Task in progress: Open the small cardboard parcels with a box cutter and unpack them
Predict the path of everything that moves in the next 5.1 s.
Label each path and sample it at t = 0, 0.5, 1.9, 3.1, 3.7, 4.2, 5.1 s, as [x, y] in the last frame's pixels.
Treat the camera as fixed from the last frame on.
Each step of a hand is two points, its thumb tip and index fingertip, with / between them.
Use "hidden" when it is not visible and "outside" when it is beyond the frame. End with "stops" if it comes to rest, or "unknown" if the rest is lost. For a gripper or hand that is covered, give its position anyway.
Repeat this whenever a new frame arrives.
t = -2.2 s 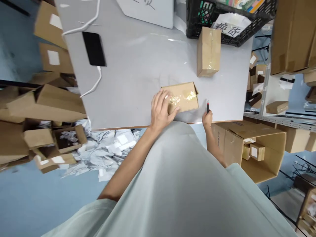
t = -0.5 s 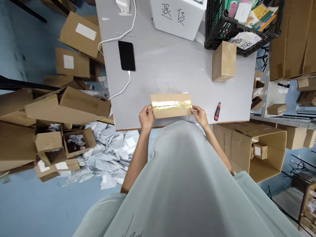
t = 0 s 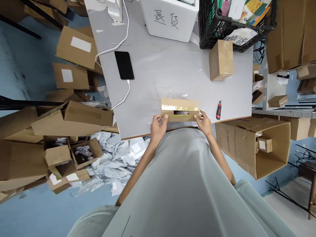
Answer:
small taped cardboard parcel: [180, 110] [185, 113] [191, 112] [196, 113] [203, 90] [191, 72] [191, 72]
white translucent wrapping bag: hidden hidden [191, 109] [166, 104] [172, 116] [187, 114] [189, 112]
small pink illustrated book: hidden hidden [200, 114] [152, 93] [168, 108] [186, 104] [192, 109]
left hand: [166, 115]/[163, 116] [173, 122]/[165, 112] [171, 114]/[170, 107] [158, 110]/[151, 105] [167, 113]/[165, 114] [184, 109]/[183, 111] [181, 106]/[181, 110]
right hand: [194, 115]/[198, 110] [198, 111]/[194, 102] [212, 110]/[208, 106] [210, 111]/[209, 101] [218, 93]/[214, 100] [196, 102]/[194, 102] [198, 105]/[200, 107]

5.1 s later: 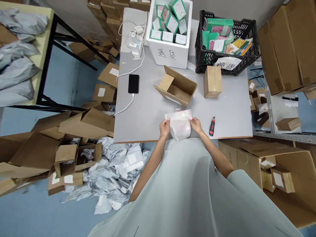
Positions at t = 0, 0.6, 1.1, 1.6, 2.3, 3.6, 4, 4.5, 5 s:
small taped cardboard parcel: [176, 88] [176, 88] [176, 88] [176, 88] [176, 88] [155, 104] [123, 121] [128, 123] [128, 123]
white translucent wrapping bag: [179, 124] [184, 119] [182, 123] [182, 124] [184, 121] [162, 104] [131, 117] [136, 117] [136, 117]
left hand: [170, 117]/[170, 122] [183, 120]/[187, 119] [178, 124]/[175, 121] unknown
right hand: [188, 118]/[190, 121] [184, 119]/[185, 121] [187, 118]/[187, 120] [188, 119]/[189, 122] [183, 125]/[185, 113] [176, 103]/[174, 99] [148, 111]/[144, 109] [190, 128]/[189, 126] [184, 129]/[185, 130]

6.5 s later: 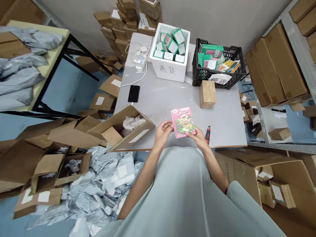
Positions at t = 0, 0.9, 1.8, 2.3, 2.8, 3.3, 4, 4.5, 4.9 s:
small pink illustrated book: [183, 122] [181, 124] [174, 130] [175, 130] [177, 131] [189, 130] [185, 131] [182, 130] [180, 130]
left hand: [174, 124]/[172, 122] [172, 130]/[170, 122] [168, 130]/[169, 127] [165, 129]/[169, 127] [171, 131]/[174, 128] [192, 144]/[194, 139] [190, 143]/[188, 138] [170, 134]/[171, 135] [165, 134]/[165, 134]
right hand: [185, 132]/[185, 128] [188, 132]/[186, 132] [183, 133]/[185, 126] [183, 133]/[183, 131] [177, 138]/[181, 123] [198, 124]/[183, 126] [189, 130]/[180, 130] stops

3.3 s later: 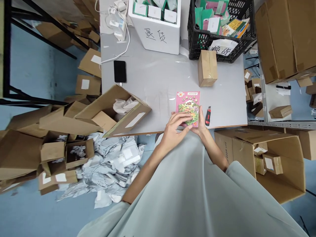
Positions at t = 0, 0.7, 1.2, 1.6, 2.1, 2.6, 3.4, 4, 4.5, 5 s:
small pink illustrated book: [188, 109] [183, 111] [180, 109] [177, 110] [177, 111] [176, 112] [171, 112] [173, 113] [173, 117] [176, 114]
left hand: [192, 125]/[193, 119] [190, 124]/[187, 119] [167, 115]/[167, 116] [161, 115]/[160, 116] [166, 119]/[167, 118] [162, 119]/[163, 118] [164, 119]/[164, 114] [167, 120]/[164, 115] [165, 119]/[164, 120] [171, 118]/[167, 114]
right hand: [198, 102]/[181, 106] [188, 110]/[178, 111] [189, 110]/[180, 110] [188, 109]/[179, 109] [186, 114]/[178, 111] [186, 114]/[179, 113] [182, 115]/[176, 109] [180, 116]/[182, 113] [184, 114]/[181, 112] [184, 114]/[188, 103]

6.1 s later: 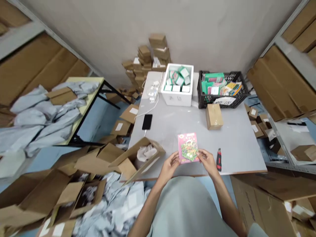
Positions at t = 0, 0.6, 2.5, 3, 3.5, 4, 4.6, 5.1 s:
small taped cardboard parcel: [138, 160] [138, 160] [138, 160] [115, 176] outside outside hidden hidden
white translucent wrapping bag: [147, 153] [147, 153] [147, 153] [118, 168] outside hidden hidden hidden
small pink illustrated book: [188, 147] [187, 133] [229, 86] stops
left hand: [183, 158]/[182, 151] [179, 139]/[180, 135] [113, 177]/[115, 174] [105, 192]/[99, 189] unknown
right hand: [195, 152]/[195, 152] [193, 140]/[194, 140] [163, 142]/[166, 142] [121, 170]/[129, 161] [35, 201]/[51, 194] [143, 164]/[147, 163] [205, 180]/[204, 179] [242, 232]/[233, 219]

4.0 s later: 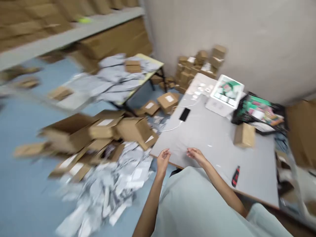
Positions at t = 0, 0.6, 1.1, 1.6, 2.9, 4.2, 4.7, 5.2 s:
left hand: [170, 151]/[169, 150] [213, 156]/[210, 152] [240, 186]/[235, 177] outside outside unknown
right hand: [187, 149]/[187, 150] [238, 186]/[232, 185] outside/[250, 233] outside outside outside outside outside

